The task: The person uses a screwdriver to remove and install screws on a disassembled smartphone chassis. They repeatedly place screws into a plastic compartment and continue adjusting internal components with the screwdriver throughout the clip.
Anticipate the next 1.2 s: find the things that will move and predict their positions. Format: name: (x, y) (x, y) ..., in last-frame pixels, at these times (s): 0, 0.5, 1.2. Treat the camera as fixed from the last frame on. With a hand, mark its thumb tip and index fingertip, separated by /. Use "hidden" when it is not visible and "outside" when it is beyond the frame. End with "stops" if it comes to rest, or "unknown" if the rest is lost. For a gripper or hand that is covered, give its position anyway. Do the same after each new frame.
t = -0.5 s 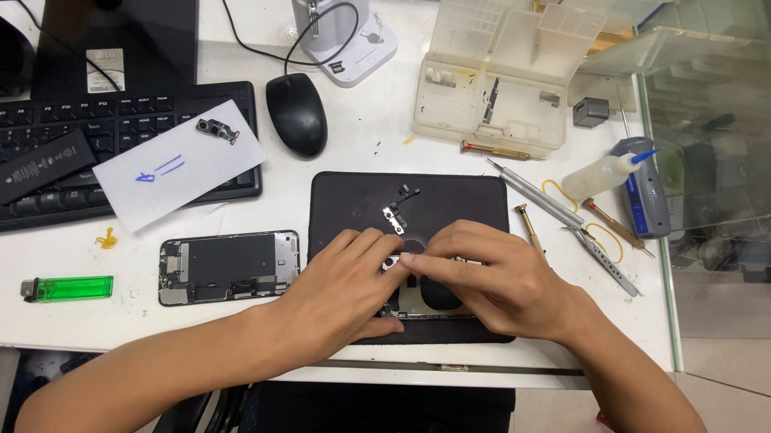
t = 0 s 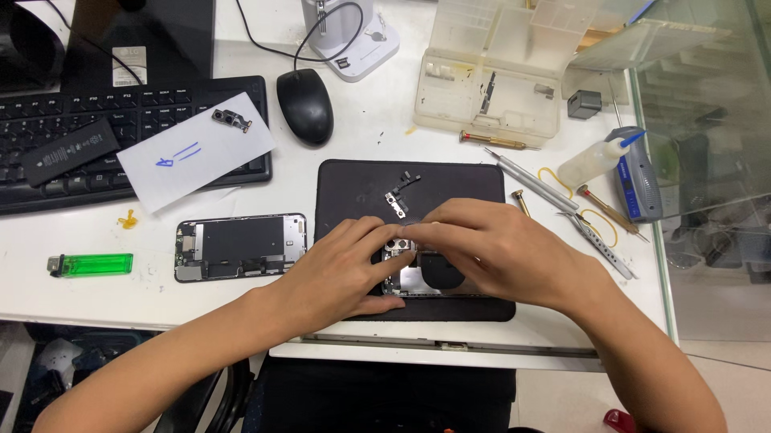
right hand: (439, 253)/(401, 227) (425, 261)/(401, 238) (426, 261)/(404, 236)

